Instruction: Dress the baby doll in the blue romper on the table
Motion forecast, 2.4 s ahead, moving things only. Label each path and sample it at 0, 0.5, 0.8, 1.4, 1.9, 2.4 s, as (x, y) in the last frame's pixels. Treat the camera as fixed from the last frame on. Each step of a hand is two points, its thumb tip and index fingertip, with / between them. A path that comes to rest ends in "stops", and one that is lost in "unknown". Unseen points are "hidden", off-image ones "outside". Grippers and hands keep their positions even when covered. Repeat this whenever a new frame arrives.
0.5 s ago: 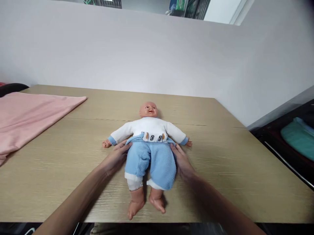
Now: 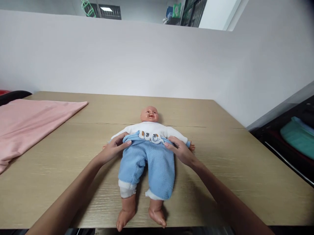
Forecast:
baby doll: (148, 148) (148, 146) (149, 145) (151, 144) (152, 143) (149, 141)
blue romper with elephant bib: (147, 158) (148, 154) (148, 155) (151, 153) (153, 153) (153, 152)
left hand: (132, 140)/(131, 144) (137, 128)/(136, 132) (136, 136)/(135, 137) (136, 132)/(138, 133) (135, 132)/(134, 134) (132, 132)/(132, 132)
right hand: (164, 143)/(166, 145) (155, 131)/(155, 127) (161, 137)/(163, 139) (166, 134)/(167, 136) (170, 133)/(171, 127) (131, 130)/(125, 129)

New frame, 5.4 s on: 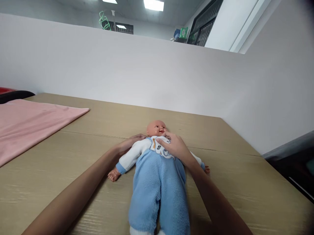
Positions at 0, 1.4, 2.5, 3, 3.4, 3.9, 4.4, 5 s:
right hand: (157, 139)/(160, 141) (199, 171)/(199, 162) (188, 150)/(186, 155) (177, 139)/(176, 138) unknown

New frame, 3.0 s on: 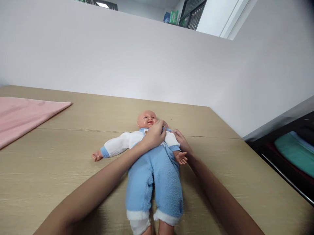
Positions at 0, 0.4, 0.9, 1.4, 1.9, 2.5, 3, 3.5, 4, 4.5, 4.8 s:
left hand: (164, 129)/(167, 128) (162, 132)/(168, 129) (162, 133)/(167, 131) (144, 138)/(144, 138) (134, 145)/(132, 148) (136, 158)/(129, 151) outside/(130, 209) outside/(124, 221) outside/(126, 213) outside/(125, 220) outside/(126, 222)

